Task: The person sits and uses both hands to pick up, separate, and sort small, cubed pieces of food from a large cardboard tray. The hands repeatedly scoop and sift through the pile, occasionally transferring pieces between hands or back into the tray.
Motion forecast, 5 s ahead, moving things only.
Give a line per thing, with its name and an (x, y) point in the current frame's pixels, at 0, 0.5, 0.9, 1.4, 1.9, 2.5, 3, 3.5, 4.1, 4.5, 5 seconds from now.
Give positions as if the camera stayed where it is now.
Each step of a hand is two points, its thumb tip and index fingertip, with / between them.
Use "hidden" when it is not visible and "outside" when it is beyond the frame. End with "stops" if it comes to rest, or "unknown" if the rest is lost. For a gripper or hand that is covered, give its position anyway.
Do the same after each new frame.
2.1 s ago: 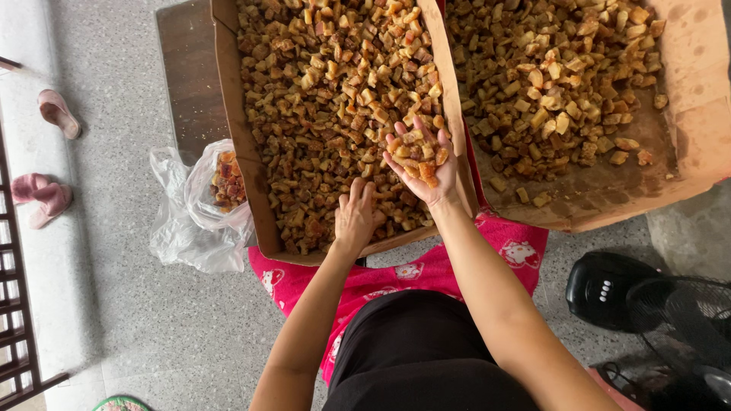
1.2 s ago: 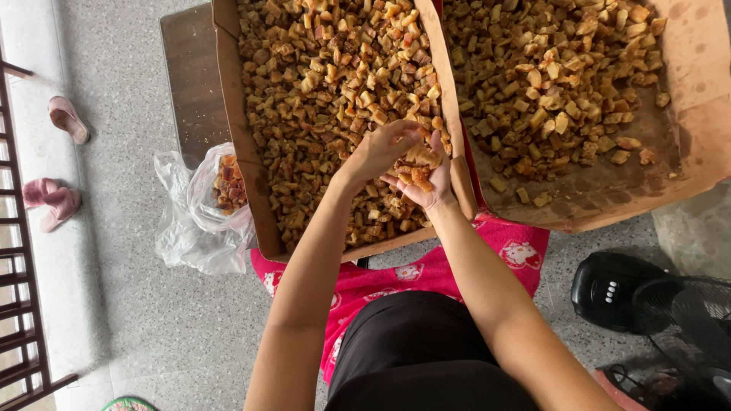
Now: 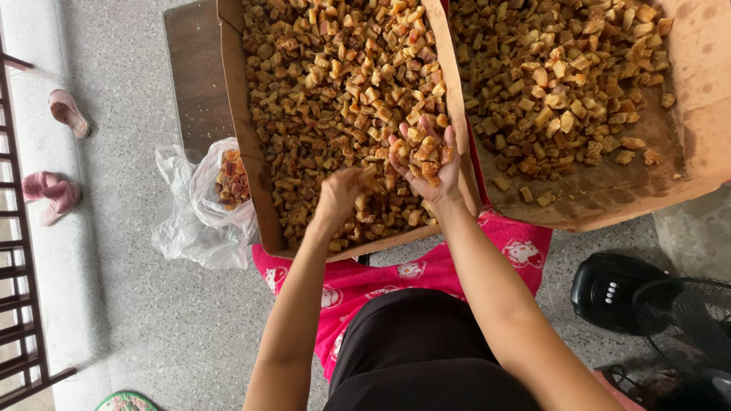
handful of golden fried food cubes: (421, 155) (418, 155) (417, 154) (418, 153) (416, 154) (419, 159) (419, 157) (417, 153) (421, 159) (417, 151) (532, 77)
left hand: (360, 179)/(366, 170) (402, 135)/(411, 117) (394, 133)/(398, 123) (363, 130)/(375, 129) (370, 124)/(374, 118) (409, 126)/(421, 122) (402, 153)/(411, 134) (383, 143)/(398, 139) (409, 144)/(415, 124) (369, 147)/(374, 124) (387, 195)/(362, 162)
right hand: (450, 127)/(425, 119) (438, 130)/(410, 123) (441, 129)/(414, 120) (441, 129)/(416, 121) (437, 128)/(413, 121) (434, 132)/(404, 128) (436, 129)/(408, 123) (439, 130)/(412, 121) (439, 132)/(414, 123) (442, 128)/(419, 118) (567, 45)/(544, 55)

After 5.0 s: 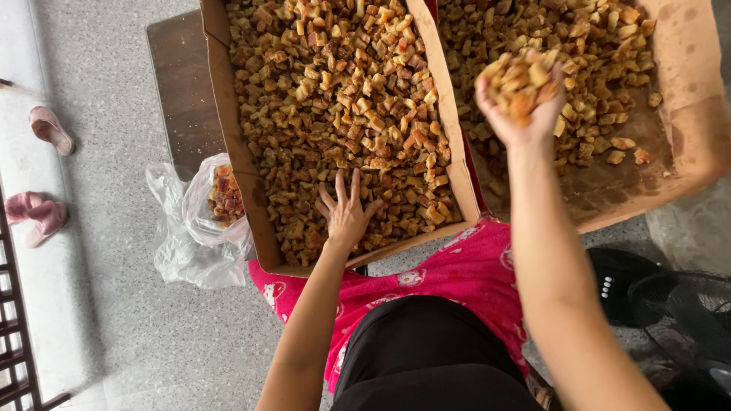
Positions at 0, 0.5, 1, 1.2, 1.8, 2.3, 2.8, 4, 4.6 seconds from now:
handful of golden fried food cubes: hidden hidden hidden hidden hidden hidden (381, 163) (416, 161) (417, 162)
left hand: (381, 202)/(355, 170) (379, 204)/(355, 173) (355, 179)/(348, 177) (338, 139)/(325, 125) (386, 197)/(364, 154) (365, 200)/(349, 168) (353, 150)/(354, 147) (374, 207)/(362, 174) (399, 210)/(391, 174)
right hand: (553, 51)/(531, 62) (550, 4)/(538, 14) (357, 149)/(365, 103) (363, 179)/(352, 153) (374, 189)/(384, 161) (375, 223)/(366, 176) (401, 152)/(382, 148) (432, 143)/(415, 126) (439, 137)/(418, 126)

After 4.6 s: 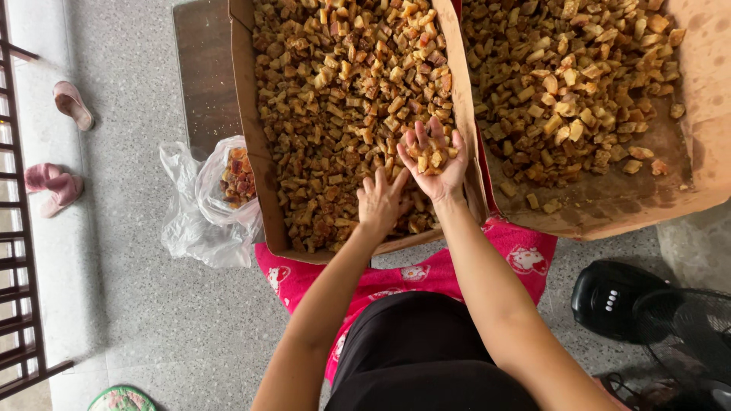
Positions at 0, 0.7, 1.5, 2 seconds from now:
left hand: (409, 204)/(404, 167) (376, 181)/(381, 164) (388, 180)/(396, 173) (363, 220)/(365, 191)
right hand: (456, 133)/(435, 121) (449, 129)/(418, 119) (448, 131)/(425, 121) (454, 131)/(433, 121)

